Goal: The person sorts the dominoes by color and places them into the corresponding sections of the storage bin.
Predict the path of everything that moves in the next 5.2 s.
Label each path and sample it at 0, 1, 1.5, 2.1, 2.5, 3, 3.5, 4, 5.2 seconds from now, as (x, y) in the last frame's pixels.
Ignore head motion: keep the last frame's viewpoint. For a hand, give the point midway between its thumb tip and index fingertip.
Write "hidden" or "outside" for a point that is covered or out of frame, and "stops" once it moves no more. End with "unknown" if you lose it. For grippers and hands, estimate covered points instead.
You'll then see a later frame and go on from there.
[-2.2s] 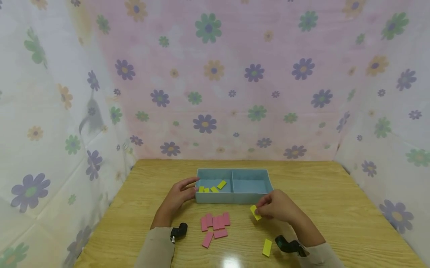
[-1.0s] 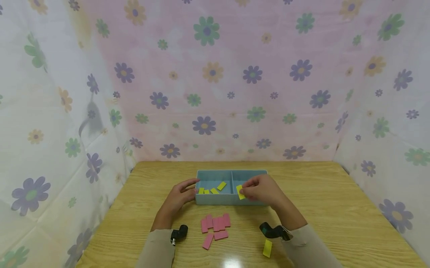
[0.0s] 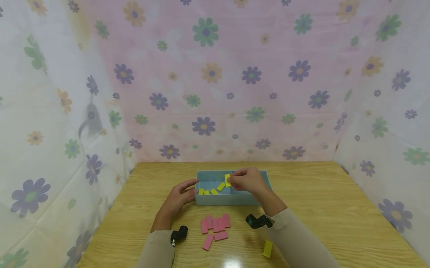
yellow domino: (228, 180) (222, 178) (219, 178) (218, 179) (218, 179) (220, 184) (221, 188) (222, 193) (222, 193)
right hand: (232, 179) (226, 178) (224, 176) (220, 177) (221, 177) (222, 178) (225, 178) (234, 180) (258, 212)

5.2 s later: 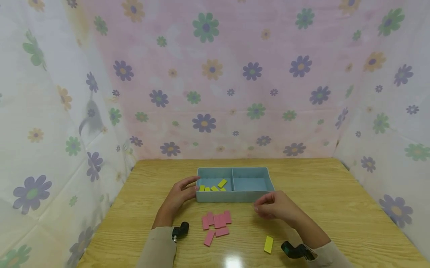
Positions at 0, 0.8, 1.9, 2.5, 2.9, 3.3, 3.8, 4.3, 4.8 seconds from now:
yellow domino: (268, 244) (268, 244) (265, 242) (260, 231) (260, 223) (260, 217) (259, 210) (256, 201) (252, 193)
right hand: (259, 208) (271, 238) (271, 239) (266, 231) (265, 223) (265, 217) (265, 211) (262, 201) (257, 191)

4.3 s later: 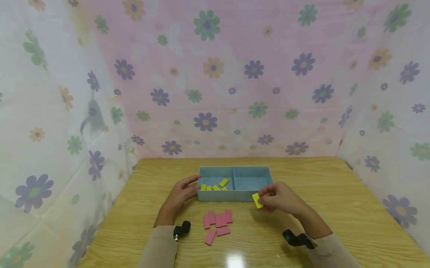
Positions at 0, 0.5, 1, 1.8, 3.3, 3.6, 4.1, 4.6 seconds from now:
yellow domino: (257, 200) (254, 192) (248, 183) (243, 179) (228, 175) (226, 175) (226, 177) hidden
right hand: (263, 201) (258, 190) (254, 182) (249, 176) (232, 171) (230, 173) stops

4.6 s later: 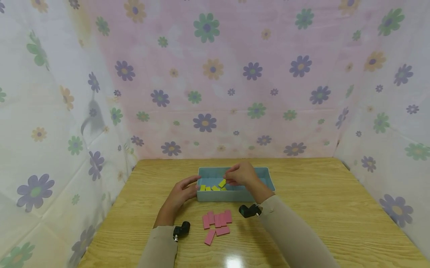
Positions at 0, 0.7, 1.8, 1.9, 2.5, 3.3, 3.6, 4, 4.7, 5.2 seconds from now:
left hand: (202, 182) (202, 182) (202, 182) (202, 182) (202, 182) (202, 182) (202, 182) (202, 180) (197, 183) (202, 211)
right hand: (228, 176) (232, 174) (252, 163) (256, 162) (275, 165) (274, 174) stops

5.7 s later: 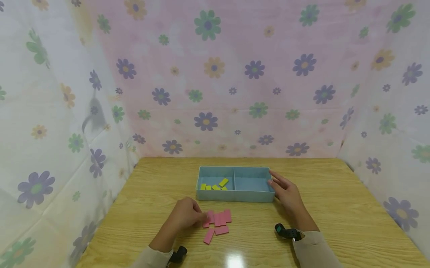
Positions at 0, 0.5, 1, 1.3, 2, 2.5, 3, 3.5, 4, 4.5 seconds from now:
pink domino: (206, 221) (204, 219) (204, 218) (205, 218) (207, 216) (213, 209) (220, 201) (227, 195) (236, 187) (239, 183)
left hand: (208, 219) (208, 219) (208, 221) (208, 220) (211, 216) (217, 209) (223, 203) (231, 194) (240, 187) (243, 181)

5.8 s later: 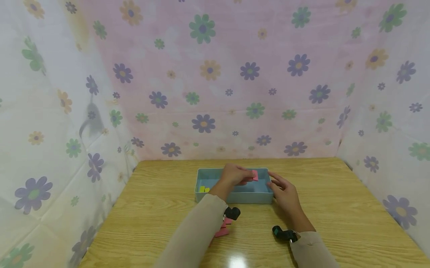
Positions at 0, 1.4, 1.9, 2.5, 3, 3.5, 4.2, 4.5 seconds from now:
pink domino: (255, 176) (260, 181) (254, 182) (247, 184) stops
left hand: (258, 174) (265, 176) (263, 175) (257, 172) (248, 171) (238, 179) (222, 191) (215, 197)

